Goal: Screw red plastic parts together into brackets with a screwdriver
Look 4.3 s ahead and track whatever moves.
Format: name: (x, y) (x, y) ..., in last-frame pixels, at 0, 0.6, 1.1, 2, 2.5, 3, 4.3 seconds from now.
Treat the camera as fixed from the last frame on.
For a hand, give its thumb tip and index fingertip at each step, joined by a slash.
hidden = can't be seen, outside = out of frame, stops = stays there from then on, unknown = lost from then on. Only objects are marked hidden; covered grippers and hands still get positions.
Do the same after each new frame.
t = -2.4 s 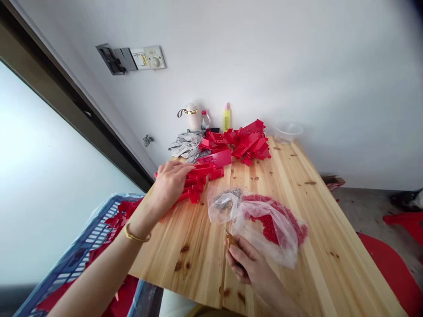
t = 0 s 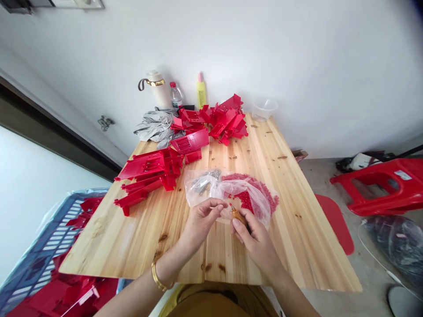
screwdriver with amber and black handle: (239, 217) (235, 212) (228, 212) (236, 209) (245, 205) (240, 204) (235, 189)
red plastic bracket plate: (190, 142) (190, 142) (190, 142) (195, 138) (194, 128) (199, 146) (216, 169)
left hand: (222, 205)/(224, 206) (207, 191)/(208, 193) (218, 196)/(219, 200) (192, 145)/(192, 132) (190, 129)/(192, 129) (188, 157)/(196, 144) (211, 170)/(219, 173)
right hand: (234, 219)/(230, 214) (229, 214)/(226, 210) (223, 215)/(220, 214) (232, 212)/(227, 203) (241, 206)/(234, 200) (236, 206)/(229, 204) (231, 190)/(226, 186)

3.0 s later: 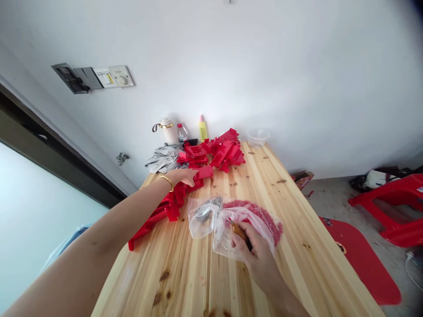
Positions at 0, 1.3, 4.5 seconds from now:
screwdriver with amber and black handle: (239, 232) (234, 217) hidden
stack of red plastic brackets: (163, 208) (163, 208) (41, 301)
red plastic bracket plate: (202, 174) (216, 197) hidden
left hand: (192, 186)/(199, 174) (210, 199)/(218, 201) outside
right hand: (235, 235)/(230, 232) (230, 218)/(225, 214) (15, 278)/(27, 268)

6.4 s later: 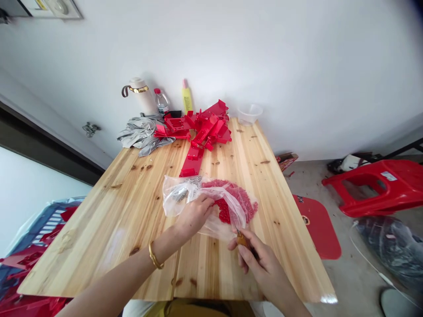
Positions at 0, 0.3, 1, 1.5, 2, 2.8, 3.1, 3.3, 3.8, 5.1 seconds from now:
screwdriver with amber and black handle: (243, 240) (240, 244) (233, 245) (204, 233) (194, 229) (194, 233) (192, 235) (193, 236) (192, 235) (195, 219)
left hand: (210, 200)/(211, 200) (214, 206)/(216, 207) (213, 209)/(215, 213) (186, 213)/(191, 213) (180, 216)/(184, 217) (174, 215)/(177, 213) (175, 221)/(177, 219) (175, 223)/(178, 222) (178, 227)/(179, 216) (182, 203)/(185, 204)
right hand: (240, 244)/(232, 231) (239, 249)/(230, 236) (229, 249)/(224, 235) (202, 237)/(198, 223) (192, 233)/(188, 222) (189, 235)/(187, 227) (188, 238)/(185, 230) (188, 239)/(186, 231) (188, 238)/(184, 230) (191, 222)/(189, 215)

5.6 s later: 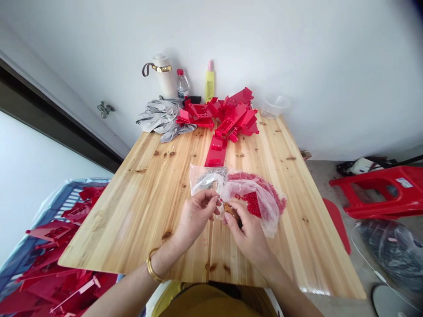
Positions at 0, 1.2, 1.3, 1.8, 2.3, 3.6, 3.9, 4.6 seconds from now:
screwdriver with amber and black handle: (231, 210) (255, 204) (251, 203) (226, 195) (226, 194) (258, 237) (271, 234) (244, 221)
red plastic bracket plate: (216, 151) (213, 144) (203, 144) (209, 186) (216, 188) (174, 164) stops
left hand: (220, 198)/(219, 199) (212, 147)/(213, 146) (207, 149)/(209, 148) (208, 191)/(216, 186) (212, 191)/(220, 187) (210, 173)/(211, 165) (243, 198)/(243, 201) (236, 203)/(238, 204)
right hand: (229, 214)/(223, 207) (252, 208)/(244, 200) (249, 205)/(241, 197) (224, 198)/(217, 192) (234, 198)/(227, 188) (258, 236)/(246, 239) (272, 234)/(259, 236) (242, 224)/(236, 224)

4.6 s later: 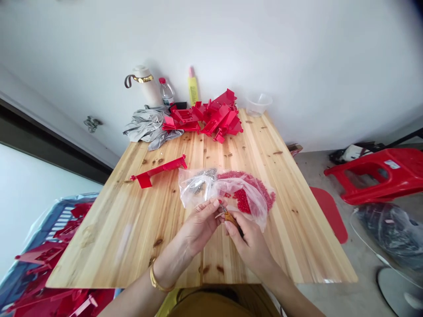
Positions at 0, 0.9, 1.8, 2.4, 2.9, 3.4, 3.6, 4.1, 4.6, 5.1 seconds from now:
screwdriver with amber and black handle: (231, 219) (231, 213) (213, 208) (216, 209) (229, 206) (241, 205) (240, 200) (220, 196) (212, 198) (196, 221)
red plastic bracket plate: hidden hidden hidden hidden (215, 116) (222, 132) (204, 150) (207, 176) (206, 182) (189, 177)
left hand: (219, 202)/(223, 203) (200, 193)/(203, 195) (200, 191)/(204, 193) (206, 199)/(207, 202) (219, 127)/(218, 113) (212, 143)/(219, 135) (207, 164)/(212, 153) (205, 197)/(209, 187) (203, 202)/(206, 183) (172, 188)/(179, 166)
right hand: (228, 222)/(223, 223) (228, 216)/(223, 209) (211, 210)/(207, 211) (215, 213)/(209, 210) (227, 209)/(219, 202) (242, 210)/(231, 200) (238, 203)/(228, 199) (219, 201)/(213, 197) (218, 202)/(214, 194) (192, 211)/(192, 223)

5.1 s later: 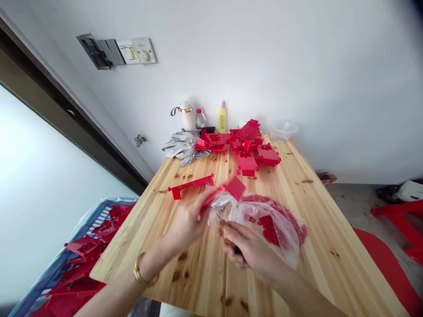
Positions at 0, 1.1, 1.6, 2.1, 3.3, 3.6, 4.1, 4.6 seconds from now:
screwdriver with amber and black handle: (228, 238) (289, 258) (278, 248) (263, 245) (262, 242) (261, 242) (246, 236) (245, 240)
red plastic bracket plate: (221, 194) (189, 174) stops
left hand: (207, 202)/(215, 183) (261, 223)/(260, 223) (264, 220)/(264, 222) (257, 229)/(258, 232) (227, 208)/(230, 211) (227, 208)/(228, 210) (236, 219)/(236, 223) (236, 222)/(237, 226)
right hand: (225, 226)/(223, 239) (288, 259)/(276, 262) (277, 251)/(266, 237) (263, 250)/(255, 234) (260, 244)/(254, 246) (258, 244)/(253, 246) (243, 239)/(239, 242) (245, 243)/(239, 240)

